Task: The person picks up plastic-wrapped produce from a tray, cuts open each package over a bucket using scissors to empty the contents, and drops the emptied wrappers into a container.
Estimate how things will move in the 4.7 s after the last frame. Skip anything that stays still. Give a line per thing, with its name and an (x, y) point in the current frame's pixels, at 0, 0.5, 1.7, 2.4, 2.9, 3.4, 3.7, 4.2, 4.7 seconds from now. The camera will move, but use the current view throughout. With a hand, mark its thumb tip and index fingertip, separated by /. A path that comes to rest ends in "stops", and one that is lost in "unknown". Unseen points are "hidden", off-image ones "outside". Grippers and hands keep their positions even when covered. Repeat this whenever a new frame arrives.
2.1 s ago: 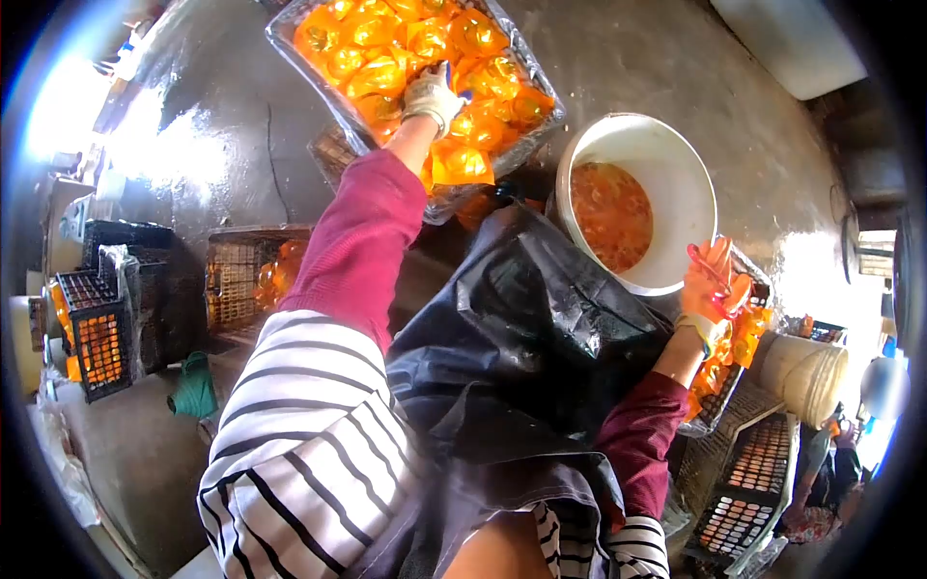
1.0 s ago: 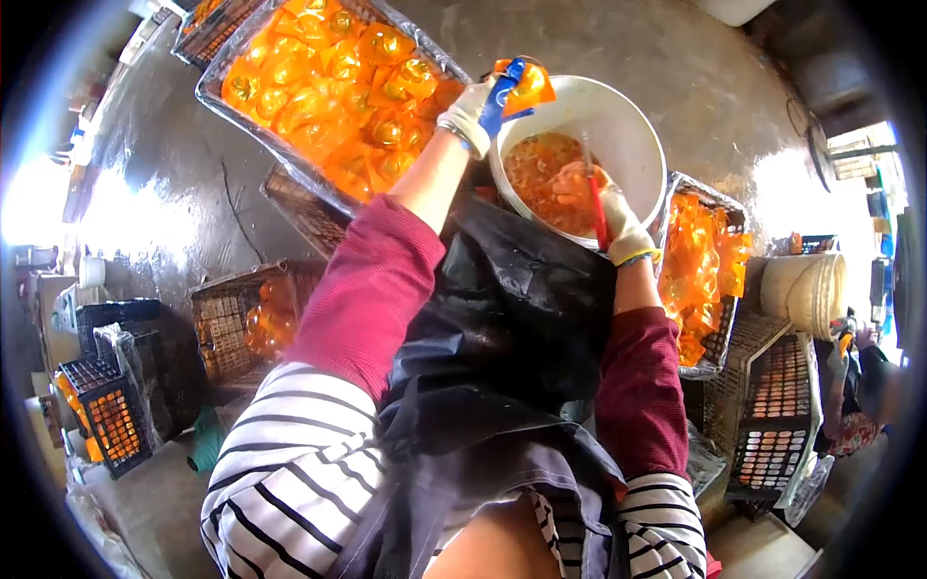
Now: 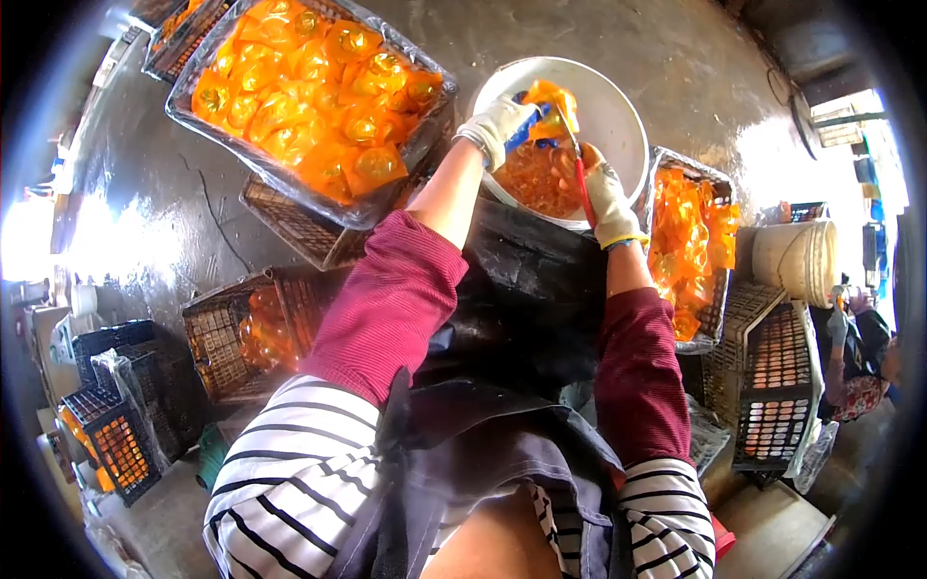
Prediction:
red-handled scissors: (578, 159) (576, 163) (660, 197) (568, 168) (573, 158) (570, 162) (575, 163) (578, 155) (588, 152)
orange plastic produce packet: hidden hidden (384, 165) (539, 103) (545, 107) (543, 108) (558, 112) (554, 99) (566, 99)
left hand: (539, 109)/(535, 111) (543, 112)/(538, 102) (389, 170)/(387, 140) (525, 72)/(537, 77) (534, 120)/(530, 109) (530, 100)/(534, 101) (552, 106)/(558, 105) (543, 101)/(557, 100) (552, 96)/(560, 98)
right hand: (566, 154)/(563, 149) (560, 161)/(558, 156) (691, 185)/(668, 163) (551, 166)/(546, 161) (562, 166)/(565, 154) (559, 158)/(552, 154) (559, 158)/(550, 154) (577, 152)/(571, 137) (592, 145)/(586, 142)

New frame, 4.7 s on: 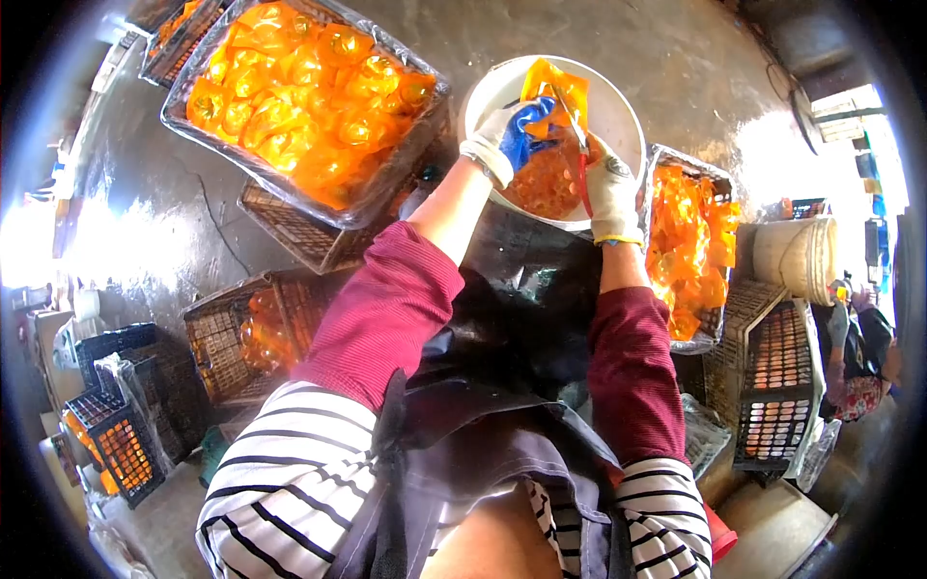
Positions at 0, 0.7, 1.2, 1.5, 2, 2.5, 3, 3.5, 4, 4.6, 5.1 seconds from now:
red-handled scissors: (582, 152) (565, 156) (598, 148) (618, 175) (646, 171) (631, 181) (613, 166) (570, 171) (566, 168) (569, 155) (574, 160)
orange plastic produce packet: (558, 98) (543, 95) (591, 82) (639, 100) hidden hidden hidden hidden hidden hidden hidden
orange plastic produce packet: hidden hidden hidden hidden (377, 132) (323, 120) (399, 106) (482, 66) (506, 79) (551, 103) (561, 114)
left hand: (543, 96)/(552, 97) (537, 110)/(547, 112) (543, 134)/(537, 133) (531, 107)/(527, 88) (372, 144)/(372, 118) (296, 111)/(314, 107) (369, 89)/(404, 81) (470, 53)/(490, 51) (473, 55)/(497, 53) (544, 107)/(541, 98) (547, 107)/(550, 105)
right hand: (586, 145)/(580, 141) (551, 159)/(558, 146) (599, 157)/(594, 150) (611, 140)/(592, 135) (677, 162)/(647, 136) (652, 153)/(622, 136) (634, 145)/(605, 135) (557, 152)/(546, 144) (544, 165)/(543, 153) (562, 153)/(560, 142) (572, 157)/(567, 150)

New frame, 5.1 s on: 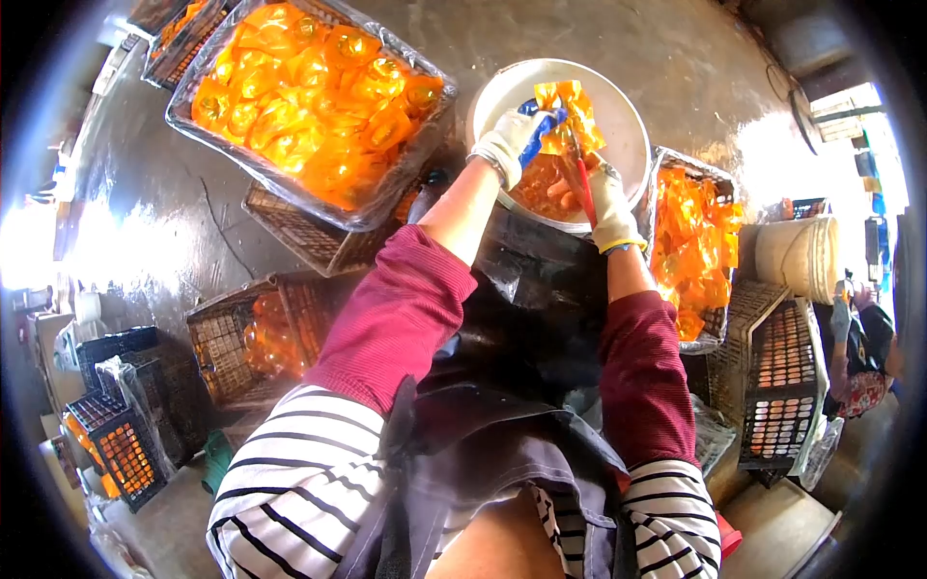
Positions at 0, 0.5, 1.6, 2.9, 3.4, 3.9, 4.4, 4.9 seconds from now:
red-handled scissors: (581, 162) (588, 161) (646, 178) (570, 162) (574, 164) (590, 163) (592, 177) (596, 151)
orange plastic produce packet: hidden hidden (385, 118) (544, 94) (554, 105) (579, 99) (593, 104) (604, 83)
left hand: (556, 109)/(558, 108) (587, 116)/(582, 110) (361, 103)/(378, 99) (546, 108)/(548, 106) (543, 102)/(546, 101) (589, 121)/(576, 107) (461, 69)/(440, 60) (398, 79)/(397, 62)
right hand: (579, 160)/(573, 152) (574, 151)/(565, 153) (670, 151)/(640, 129) (559, 168)/(556, 164) (553, 158)/(549, 164) (577, 150)/(562, 153) (591, 137)/(566, 140) (599, 111)/(567, 112)

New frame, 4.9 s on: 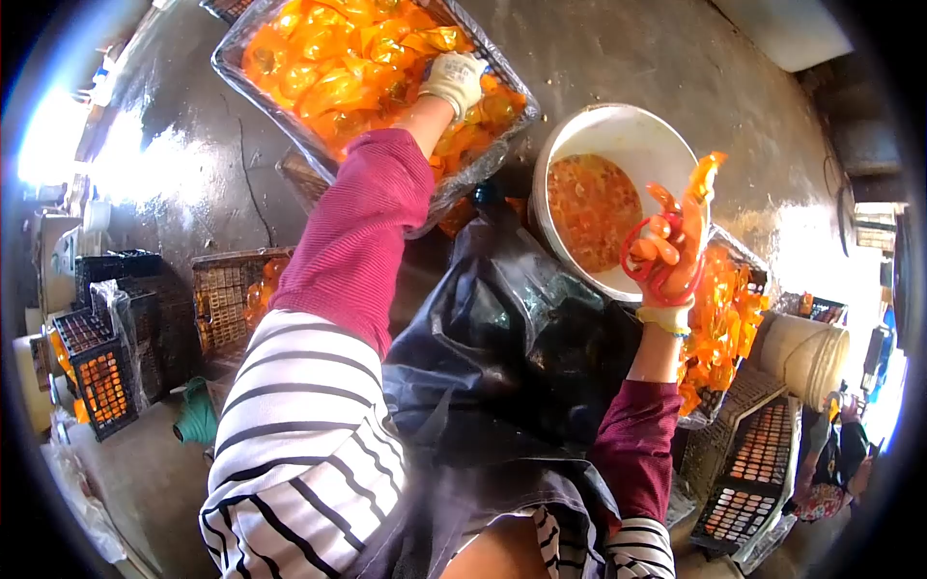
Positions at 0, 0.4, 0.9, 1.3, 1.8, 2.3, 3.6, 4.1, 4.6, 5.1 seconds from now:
red-handled scissors: (672, 243) (661, 257) (682, 287) (631, 236) (626, 235) (633, 225) (649, 247) (704, 281) (664, 242) (631, 236)
orange plastic produce packet: (704, 177) (699, 195) hidden hidden hidden hidden hidden hidden hidden hidden
orange plastic produce packet: hidden (437, 106) (597, 126) (630, 155) (621, 157) (640, 165) (661, 181) (749, 284) hidden hidden
orange plastic produce packet: hidden hidden hidden hidden hidden hidden hidden (474, 132) (462, 116) (634, 166)
left hand: (479, 82)/(482, 63) (437, 82)/(437, 77) (583, 92)/(606, 103) (626, 122)/(643, 133) (623, 129)/(636, 133) (642, 170)/(641, 167) (663, 197)/(649, 185) (483, 160)/(467, 113) (453, 108)/(446, 97) (632, 140)/(636, 138)
right hand: (691, 205)/(656, 190) (685, 221)/(649, 203) (694, 247)/(675, 220) (613, 234)/(612, 215) (607, 240)/(611, 223) (621, 223)/(616, 215) (642, 227)/(626, 231) (746, 273)/(722, 228) (686, 225)/(670, 202) (615, 231)/(610, 219)

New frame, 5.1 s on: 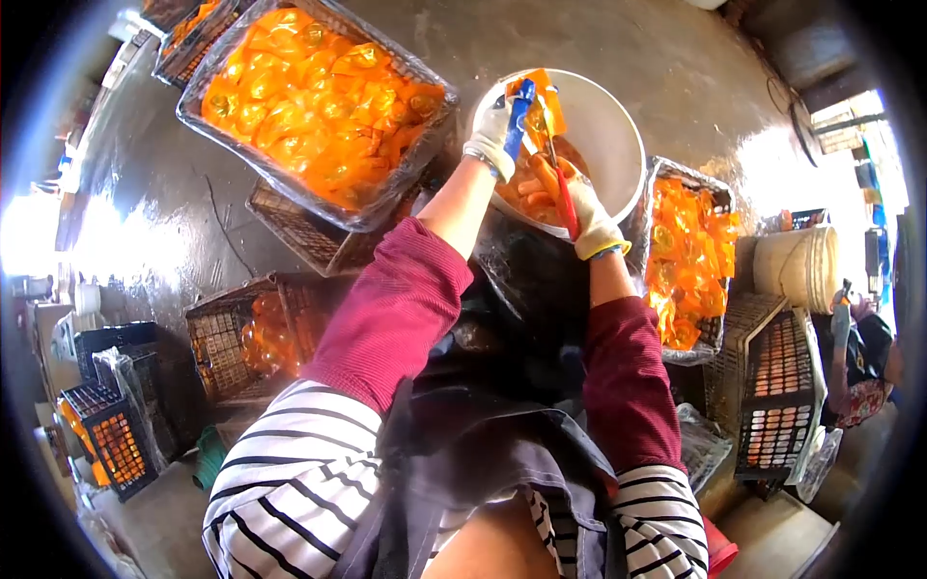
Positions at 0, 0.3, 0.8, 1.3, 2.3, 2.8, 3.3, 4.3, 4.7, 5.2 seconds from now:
red-handled scissors: (558, 169) (564, 165) (561, 167) (563, 168) (621, 174) (608, 182) (564, 178) (557, 161) (561, 159) (566, 158)
orange plastic produce packet: hidden hidden hidden hidden hidden (389, 139) (438, 84) (555, 104) (562, 105) (570, 111)
left hand: (527, 84)/(535, 85) (540, 107)/(544, 103) (533, 120)/(534, 127) (562, 116)/(549, 114) (390, 112)/(391, 103) (383, 150)/(378, 138) (425, 67)/(443, 70) (542, 108)/(537, 109) (548, 120)/(541, 120) (544, 114)/(545, 122)
right hand: (539, 168)/(534, 161) (551, 164)/(549, 158) (554, 164)/(547, 163) (546, 157)/(541, 162) (652, 154)/(617, 131) (630, 155)/(607, 146) (550, 157)/(539, 153) (537, 157)/(537, 157) (545, 154)/(546, 150) (557, 154)/(550, 152)

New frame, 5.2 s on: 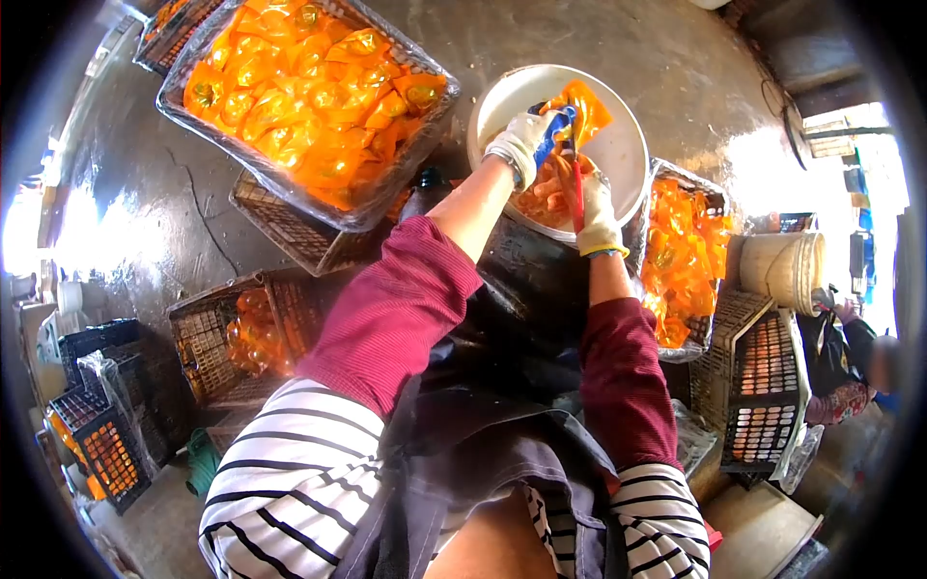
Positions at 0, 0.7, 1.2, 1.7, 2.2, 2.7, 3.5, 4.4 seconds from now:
red-handled scissors: (575, 162) (600, 175) (647, 195) (612, 181) (558, 176) (558, 171) (563, 169) (581, 176)
orange plastic produce packet: (581, 113) (609, 111) (696, 184) hidden hidden hidden hidden hidden
orange plastic produce packet: hidden hidden hidden (325, 116) (474, 79) (541, 103) (543, 107) (570, 108)
left hand: (554, 115)/(553, 122) (605, 135)/(599, 120) (367, 79)/(335, 58) (337, 113)/(320, 99) (465, 62)/(477, 55) (540, 91)/(542, 86) (546, 122)/(541, 117) (572, 119)/(563, 117)
right hand: (566, 158)/(558, 154) (586, 158)/(575, 159) (663, 169)/(635, 155) (633, 151)/(601, 135) (543, 172)/(536, 160) (544, 173)/(538, 167) (550, 163)/(545, 164) (571, 160)/(557, 166)

